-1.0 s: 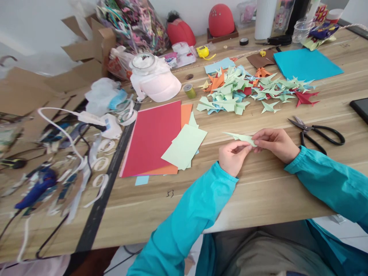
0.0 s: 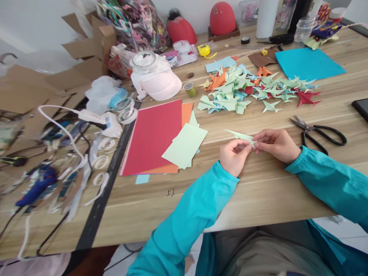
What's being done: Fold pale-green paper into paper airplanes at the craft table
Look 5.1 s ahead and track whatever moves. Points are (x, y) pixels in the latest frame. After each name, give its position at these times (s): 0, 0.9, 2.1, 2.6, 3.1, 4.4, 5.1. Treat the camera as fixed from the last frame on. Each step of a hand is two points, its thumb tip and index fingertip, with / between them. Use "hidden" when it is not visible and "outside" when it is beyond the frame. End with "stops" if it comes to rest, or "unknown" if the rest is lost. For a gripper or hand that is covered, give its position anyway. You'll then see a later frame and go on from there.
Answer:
left hand: (253, 146)/(250, 145) (255, 144)/(241, 148) (255, 144)/(242, 149) (253, 142)/(241, 146) (256, 146)/(241, 147) (250, 140)/(242, 144) (250, 141)/(237, 143)

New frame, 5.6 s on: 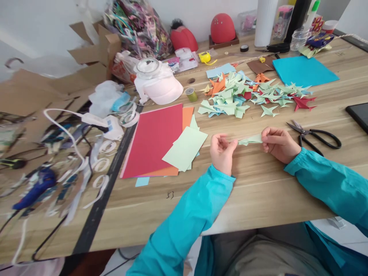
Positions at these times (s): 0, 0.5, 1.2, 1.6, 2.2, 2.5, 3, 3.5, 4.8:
pale-green paper airplane: (251, 140) (258, 143) (250, 136) (260, 136) (265, 142) (268, 149) (263, 156) (263, 155) (260, 173)
left hand: (237, 140)/(229, 137) (255, 151)/(254, 148) (250, 144)/(246, 142) (250, 146)/(251, 142) (257, 156)/(257, 149) (254, 151)/(252, 148) (250, 151)/(251, 152) (246, 149)/(250, 146) (253, 154)/(261, 163)
right hand: (261, 139)/(264, 138) (263, 137)/(264, 136) (252, 150)/(250, 146) (251, 151)/(251, 146) (261, 155)/(261, 150) (277, 160)/(268, 159) (273, 164)/(264, 166) (275, 163)/(266, 164) (275, 175)/(264, 177)

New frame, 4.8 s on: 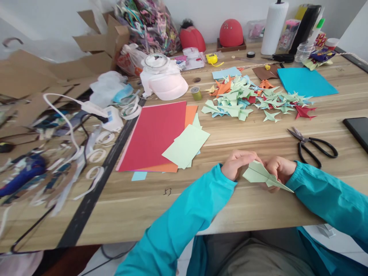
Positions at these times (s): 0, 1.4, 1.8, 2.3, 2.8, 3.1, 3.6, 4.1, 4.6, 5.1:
pale-green paper airplane: (262, 175) (264, 140) (256, 140) (249, 115) (237, 110) stops
pale-green paper sheet: (186, 146) (186, 146) (186, 146) (186, 146) (186, 146) (186, 146) (186, 146) (198, 137) (194, 131) (252, 143)
left hand: (256, 156)/(263, 166) (247, 141)/(243, 140) (241, 136)/(238, 135) (234, 134)/(234, 134) (233, 135)/(234, 135) (237, 136)/(237, 137) (250, 149)/(250, 150) (205, 140)/(201, 135) (199, 136)/(196, 139) (247, 149)/(250, 145)
right hand: (275, 179)/(264, 180) (265, 145)/(268, 147) (262, 147)/(263, 148) (256, 121)/(253, 125) (260, 123)/(260, 124) (266, 132)/(264, 133) (263, 136)/(260, 136) (260, 141)/(255, 141) (258, 143)/(254, 144) (252, 153)/(253, 132)

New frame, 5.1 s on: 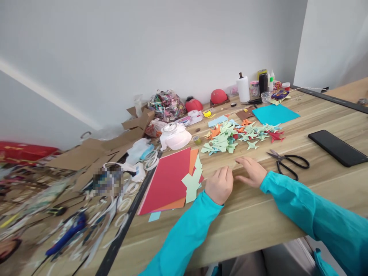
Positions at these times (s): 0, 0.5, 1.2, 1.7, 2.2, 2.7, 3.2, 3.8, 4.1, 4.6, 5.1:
left hand: (230, 174)/(232, 170) (225, 174)/(229, 170) (224, 176)/(228, 178) (219, 176)/(223, 175) (219, 168)/(221, 173) (224, 171)/(218, 162) (225, 172)/(219, 165) stops
right hand: (237, 176)/(234, 160) (244, 162)/(242, 162) (246, 165)/(243, 170) (248, 162)/(245, 163) (250, 154)/(252, 155) (252, 151)/(254, 153) (251, 151)/(256, 157) (251, 150)/(258, 158) (252, 150)/(258, 158) (252, 150)/(257, 158) (251, 150)/(254, 155)

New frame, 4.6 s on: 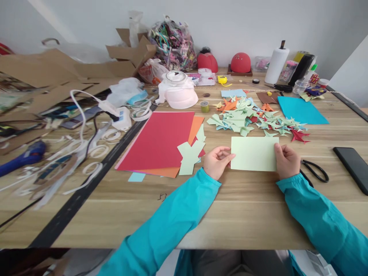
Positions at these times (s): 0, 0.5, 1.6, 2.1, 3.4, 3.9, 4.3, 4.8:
left hand: (237, 154)/(231, 151) (236, 155)/(230, 149) (235, 154)/(230, 149) (235, 154)/(229, 149) (235, 154)/(229, 149) (234, 154)/(230, 148) (229, 154)/(233, 155) (233, 156)/(231, 149)
right hand: (276, 145)/(276, 155) (276, 145)/(274, 150) (275, 145)/(273, 149) (275, 145)/(273, 149) (275, 145)/(272, 148) (274, 148)/(274, 146) (273, 150)/(272, 147) (271, 149)/(271, 145)

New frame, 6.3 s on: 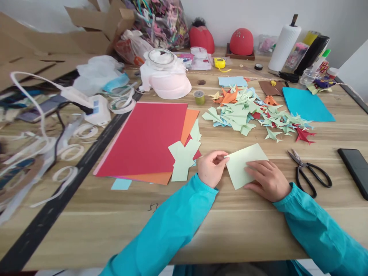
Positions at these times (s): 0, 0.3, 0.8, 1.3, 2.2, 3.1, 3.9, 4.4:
pale-green paper sheet: (246, 165) (245, 164) (246, 162) (246, 162) (254, 168) (268, 185) (267, 179) (267, 169)
left hand: (229, 158)/(228, 156) (230, 157)/(227, 158) (227, 157)/(227, 158) (227, 158)/(227, 158) (230, 153)/(229, 150) (267, 166)/(268, 172) (262, 163)/(262, 170) (249, 159)/(247, 163)
right hand: (247, 186)/(245, 171) (246, 188)/(245, 171) (246, 184)/(245, 171) (245, 182)/(245, 171) (272, 156)/(270, 158) (270, 164)/(267, 169) (269, 161)/(269, 161) (280, 150)/(281, 150)

